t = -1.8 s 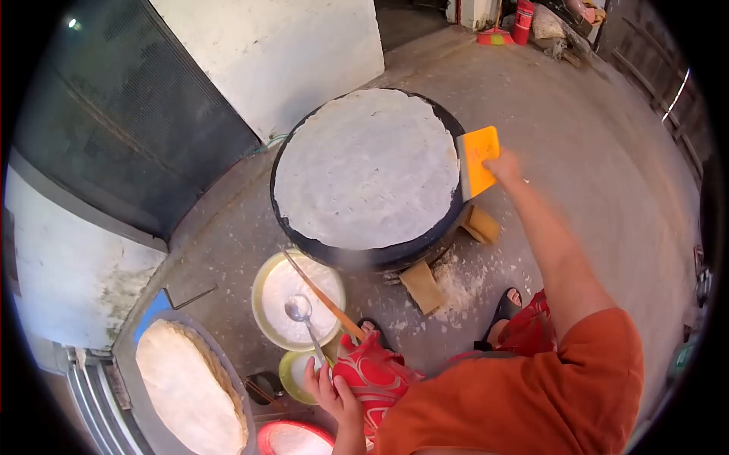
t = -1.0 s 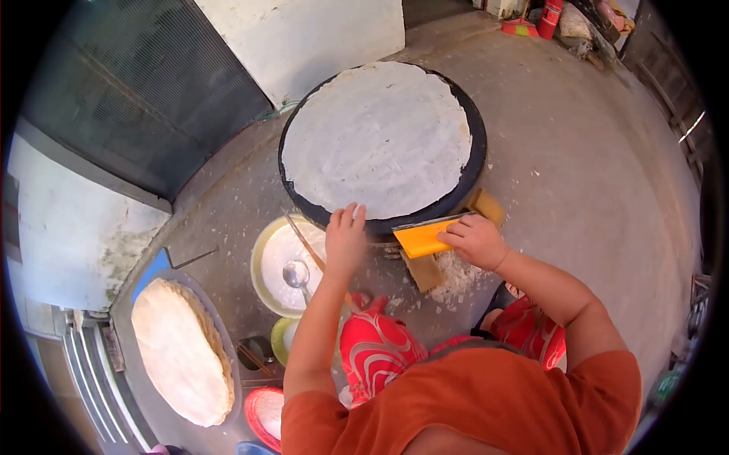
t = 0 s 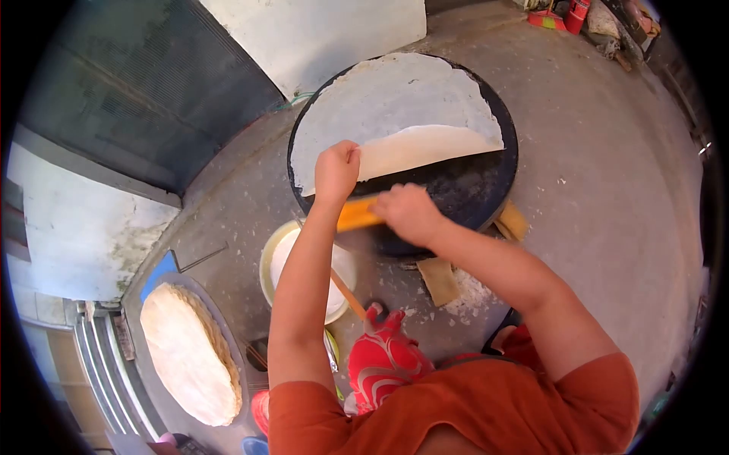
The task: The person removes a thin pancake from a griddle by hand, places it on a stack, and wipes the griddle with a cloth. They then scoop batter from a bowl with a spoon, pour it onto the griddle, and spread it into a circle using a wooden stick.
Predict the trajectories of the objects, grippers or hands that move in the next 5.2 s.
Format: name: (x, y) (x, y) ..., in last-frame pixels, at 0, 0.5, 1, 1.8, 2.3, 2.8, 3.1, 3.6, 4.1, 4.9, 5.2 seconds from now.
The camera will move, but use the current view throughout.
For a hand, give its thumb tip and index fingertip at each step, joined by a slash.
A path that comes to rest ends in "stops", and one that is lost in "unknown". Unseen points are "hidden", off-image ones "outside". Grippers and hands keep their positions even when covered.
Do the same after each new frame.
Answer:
large thin pancake: (395, 119) (395, 93) (399, 168) (243, 259) (134, 286) (186, 364) stops
orange scraper with metal blade: (360, 213) (380, 169) (456, 284) (375, 214) (127, 299) (254, 375) (311, 320) (368, 282) (303, 273) (196, 349) (200, 355)
long wooden spreading stick: (342, 287) (342, 287) (342, 287) (342, 287) (342, 287) (342, 287) (342, 287) (342, 287) (342, 287) (342, 287) (290, 299)
left hand: (356, 151)/(353, 149) (361, 108)/(362, 102) (372, 275)/(374, 256) (139, 291)/(135, 288) (95, 348)/(91, 342) (208, 430)/(199, 422) (209, 425)/(204, 418) (215, 392)/(203, 390) (228, 389)/(206, 386) (199, 367)/(200, 358) (234, 387)/(232, 380)
right hand: (386, 216)/(382, 214) (407, 174)/(402, 172) (486, 297)/(476, 278) (342, 150)/(342, 73) (58, 280)/(57, 268) (209, 356)/(187, 349) (266, 296)/(255, 281) (343, 260)/(344, 255) (306, 272)/(300, 274) (350, 301)/(354, 297) (347, 314)/(369, 292)

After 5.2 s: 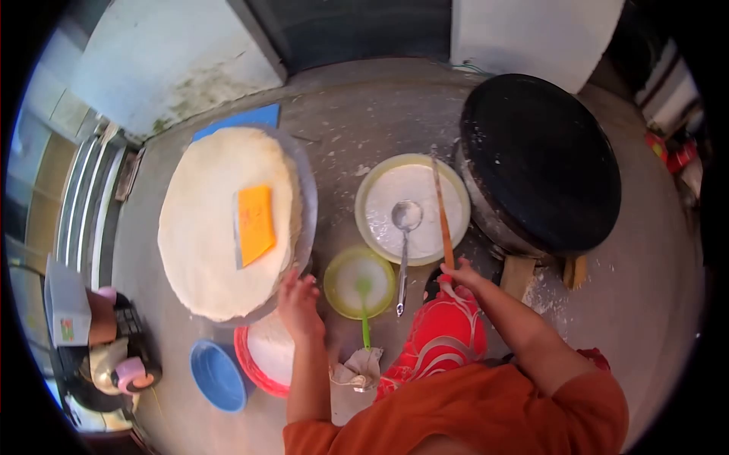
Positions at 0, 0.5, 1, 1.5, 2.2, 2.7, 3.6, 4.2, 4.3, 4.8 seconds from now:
long wooden spreading stick: (443, 216) (547, 180) (395, 295) (371, 284) (363, 281) (460, 262) (577, 245) (584, 240) (586, 240) (590, 232)
metal ladle: (404, 247) (404, 247) (404, 247) (404, 247) (404, 247) (408, 247) (398, 231) (392, 231) (402, 242) (416, 236)
green silicone brush: (364, 309) (364, 302) (358, 295) (360, 289) (351, 292) (453, 324) stops
left hand: (299, 282)/(295, 272) (368, 316)/(363, 308) (374, 321)/(364, 315) (372, 317)/(373, 319) (365, 314)/(366, 318) (402, 264)/(418, 273) (397, 267)/(392, 271) (393, 267)/(390, 269) (399, 270)/(396, 274) (407, 256)/(401, 261)
right hand: (442, 266)/(461, 258) (539, 241)/(546, 217) (454, 280)/(444, 268) (431, 277)/(422, 270) (445, 274)/(429, 265) (526, 290)/(514, 275) (566, 313)/(564, 293) (570, 314)/(568, 296) (570, 313)/(569, 295) (572, 308)/(572, 287)

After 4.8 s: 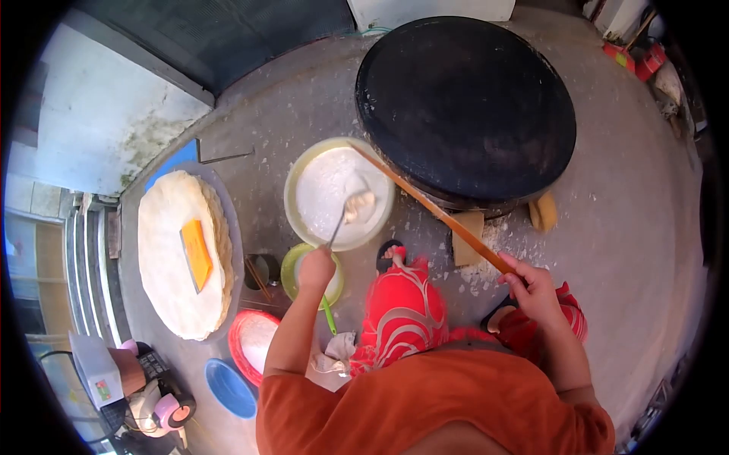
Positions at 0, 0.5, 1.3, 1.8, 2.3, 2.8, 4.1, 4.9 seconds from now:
long wooden spreading stick: (433, 208) (430, 212) (427, 192) (429, 183) (476, 151) (447, 114) (424, 113) (432, 77)
metal ladle: (342, 221) (339, 225) (296, 221) (294, 200) (332, 114) (377, 105) (351, 30) (346, 204)
left hand: (326, 247)/(325, 252) (334, 259)/(332, 260) (281, 268)/(301, 266) (284, 249)/(305, 245) (330, 156)/(344, 151) (384, 127)/(388, 127) (349, 52)/(370, 39) (344, 238)/(354, 226)
right hand: (510, 275)/(503, 251) (508, 279)/(500, 256) (509, 269)/(498, 256) (509, 270)/(505, 250) (539, 235)/(538, 216) (506, 172)/(498, 146) (486, 154)/(471, 133) (476, 121)/(467, 100)

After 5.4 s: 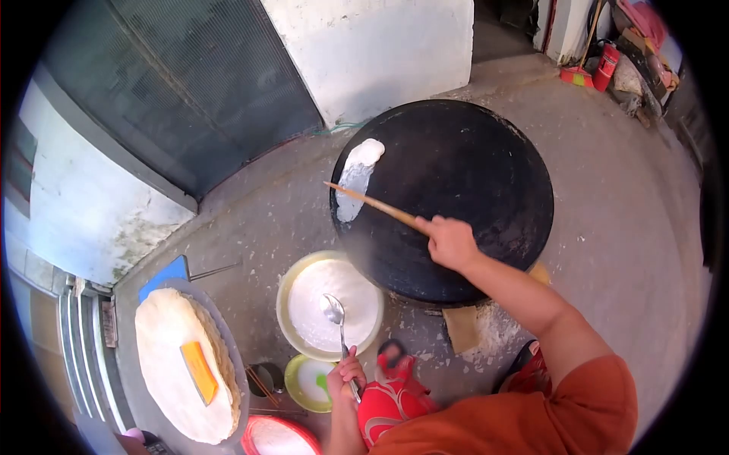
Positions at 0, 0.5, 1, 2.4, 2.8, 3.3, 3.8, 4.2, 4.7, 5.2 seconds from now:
long wooden spreading stick: (378, 206) (407, 157) (386, 174) (433, 147) (489, 150) (514, 144) (469, 159) (455, 164) (457, 168) (435, 199)
metal ladle: (341, 330) (341, 330) (341, 328) (344, 327) (339, 333) (308, 349) (330, 345) stops
left hand: (344, 357)/(352, 348) (344, 358)/(352, 349) (343, 355)/(352, 346) (345, 354)/(353, 346) (340, 356)/(348, 349) (312, 373)/(311, 373) (333, 377)/(345, 363) stops
right hand: (436, 233)/(422, 217) (446, 193)/(440, 176) (431, 208)/(424, 191) (462, 197)/(465, 178) (516, 203)/(514, 184) (530, 170)/(525, 162) (495, 181)/(488, 175) (482, 190)/(476, 182) (479, 191)/(474, 184) (468, 216)/(460, 210)

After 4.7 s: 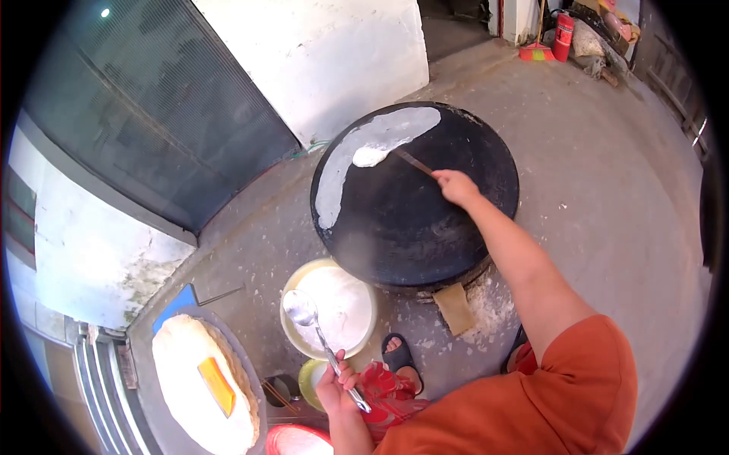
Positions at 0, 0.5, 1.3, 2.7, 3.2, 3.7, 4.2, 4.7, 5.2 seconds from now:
long wooden spreading stick: (416, 163) (398, 194) (396, 220) (341, 273) (371, 278) (408, 284) (403, 281) (455, 271) (501, 232)
metal ladle: (318, 336) (321, 336) (320, 340) (305, 357) (307, 360) (309, 361) (318, 357) (326, 353) (331, 345)
left hand: (327, 363)/(341, 352) (329, 363)/(341, 353) (330, 365)/(342, 354) (317, 382)/(331, 372) (316, 385)/(330, 375) (319, 385)/(333, 375) (324, 379)/(338, 369) (329, 375)/(343, 366) (335, 370)/(349, 360)
right hand: (440, 179)/(435, 174) (431, 203)/(423, 199) (449, 225)/(441, 219) (356, 305)/(352, 278) (383, 320)/(386, 290) (411, 337)/(417, 304) (434, 336)/(431, 307) (482, 310)/(475, 292) (529, 275)/(523, 255)

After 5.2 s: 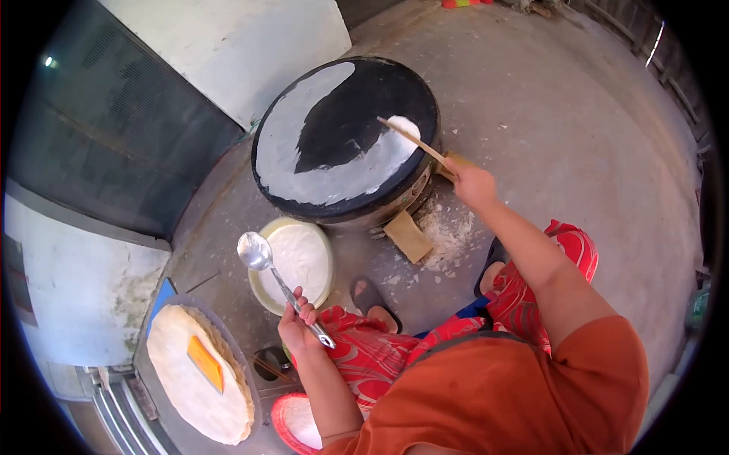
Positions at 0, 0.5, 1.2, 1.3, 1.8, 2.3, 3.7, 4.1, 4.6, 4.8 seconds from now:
long wooden spreading stick: (417, 142) (427, 111) (414, 89) (395, 74) (385, 73) (362, 62) (349, 104) (337, 123) (336, 133) (341, 130)
metal ladle: (277, 276) (285, 263) (289, 242) (290, 240) (292, 237) (288, 235) (283, 256) (280, 257) stops
left hand: (287, 301)/(297, 288) (295, 288)/(304, 275) (296, 267)/(309, 254) (296, 265)/(307, 251) (298, 261)/(308, 248) (297, 265)/(307, 252) (294, 283)/(304, 269) (291, 285)/(301, 272) stops
right hand: (459, 178)/(447, 160) (469, 145)/(453, 125) (469, 104)/(451, 93) (443, 89)/(425, 80) (416, 80)/(401, 74) (393, 73)/(382, 66) (366, 114)/(361, 110) (367, 128)/(361, 124) (378, 127)/(371, 127) (373, 135)/(366, 133)

